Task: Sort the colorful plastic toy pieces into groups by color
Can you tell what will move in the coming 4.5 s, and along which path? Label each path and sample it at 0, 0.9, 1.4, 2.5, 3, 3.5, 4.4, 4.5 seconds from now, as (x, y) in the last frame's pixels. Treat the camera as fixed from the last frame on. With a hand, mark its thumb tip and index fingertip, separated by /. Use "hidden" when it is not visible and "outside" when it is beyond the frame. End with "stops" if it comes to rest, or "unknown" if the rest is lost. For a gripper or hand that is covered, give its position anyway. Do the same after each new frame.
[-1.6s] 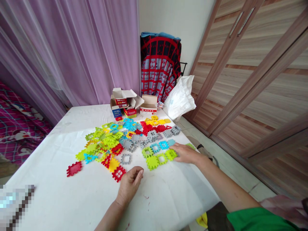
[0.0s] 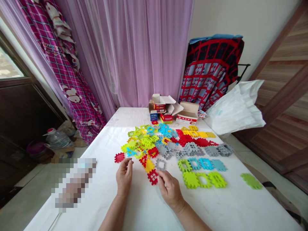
green square frame tile: hidden (135, 148) (160, 165) (182, 183) (189, 185) (179, 180) stops
left hand: (131, 161)/(131, 160) (139, 150)/(140, 147) (157, 173)/(156, 163) (173, 177)/(170, 181) (154, 170)/(154, 170) (154, 171)/(154, 172) (147, 165)/(149, 170) (146, 165)/(149, 170)
right hand: (160, 177)/(155, 172) (162, 178)/(157, 172) (164, 173)/(162, 169) (189, 193)/(183, 175) (196, 192)/(190, 176) (180, 188)/(180, 176) (170, 180)/(165, 179) (169, 182)/(165, 180)

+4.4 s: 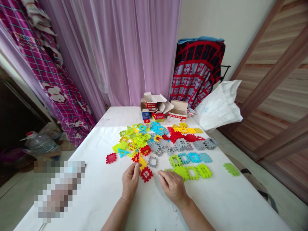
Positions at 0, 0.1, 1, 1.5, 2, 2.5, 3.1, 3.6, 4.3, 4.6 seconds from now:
solid green square tile: (117, 148) (117, 148) (119, 149) (145, 160) (165, 182) (193, 173) (182, 172) (180, 172) hidden hidden
left hand: (139, 164)/(142, 168) (138, 163)/(142, 168) (126, 148)/(120, 147) (143, 167)/(142, 154) (160, 187)/(161, 173) (145, 172)/(146, 163) (140, 170)/(142, 163) (140, 170)/(142, 163) (136, 168)/(139, 164) (130, 163)/(132, 159)
right hand: (162, 176)/(157, 175) (161, 178)/(157, 177) (164, 175)/(160, 174) (163, 175)/(161, 165) (169, 190)/(164, 174) (199, 182)/(195, 167) (190, 180)/(182, 165) (188, 178)/(180, 166) (172, 168)/(167, 165) (173, 163)/(168, 160)

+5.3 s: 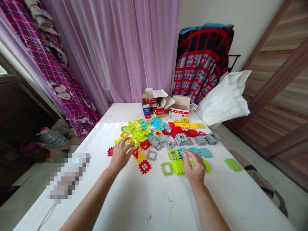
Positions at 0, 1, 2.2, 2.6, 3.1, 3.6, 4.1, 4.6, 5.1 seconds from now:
green tile with round hole: (129, 142) (173, 158) (191, 166) stops
left hand: (133, 149)/(134, 147) (162, 172)/(163, 162) (149, 171)/(152, 163) (148, 171)/(152, 163) (128, 157)/(129, 151) (129, 159)/(132, 155) (128, 160)/(130, 156) (145, 166)/(145, 171) (146, 171)/(142, 177)
right hand: (186, 154)/(182, 152) (181, 165)/(178, 161) (197, 173)/(188, 161) (198, 171)/(185, 160) (151, 168)/(145, 168) (145, 173)/(147, 164) (148, 170)/(147, 169) (155, 168)/(152, 170) (153, 170)/(151, 177)

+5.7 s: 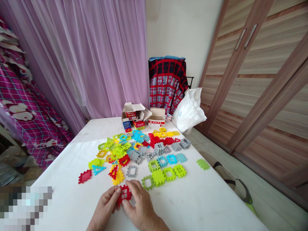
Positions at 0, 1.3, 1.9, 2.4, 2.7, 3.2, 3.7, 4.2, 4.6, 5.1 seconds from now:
red square window tile: (124, 194) (127, 200) (135, 190) (164, 138) (158, 139) (157, 139) stops
left hand: (122, 188)/(123, 196) (127, 190)/(124, 203) (122, 188)/(123, 201) (119, 187)/(122, 197) (118, 185)/(122, 195) stops
right hand: (127, 202)/(125, 183) (128, 211)/(127, 193) (137, 197)/(136, 179) (163, 142)/(163, 135) (160, 142)/(158, 135) (159, 143)/(155, 135) (155, 140)/(160, 136) (152, 140)/(161, 138) (152, 139)/(161, 137) (149, 155)/(151, 161)

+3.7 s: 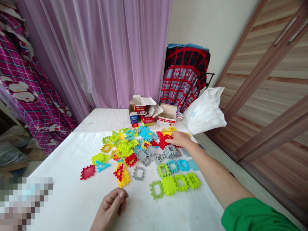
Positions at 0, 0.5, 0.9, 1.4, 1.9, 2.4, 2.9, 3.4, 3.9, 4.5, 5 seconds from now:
left hand: (125, 192)/(128, 200) (125, 192)/(128, 201) (125, 191)/(128, 199) (124, 191)/(127, 199) (117, 188)/(119, 191) (106, 183)/(107, 185) (102, 184)/(104, 183) (101, 183)/(102, 181) (101, 184)/(102, 180) (100, 184)/(102, 179) (95, 175)/(98, 173)
right hand: (166, 140)/(171, 137) (162, 140)/(171, 138) (162, 139)/(172, 137) (165, 161)/(165, 168) (136, 203)/(138, 210) (132, 204)/(135, 208) (136, 199)/(137, 201) (137, 199)/(137, 205) (135, 204)/(136, 211) (135, 203)/(135, 208) (136, 201)/(135, 207)

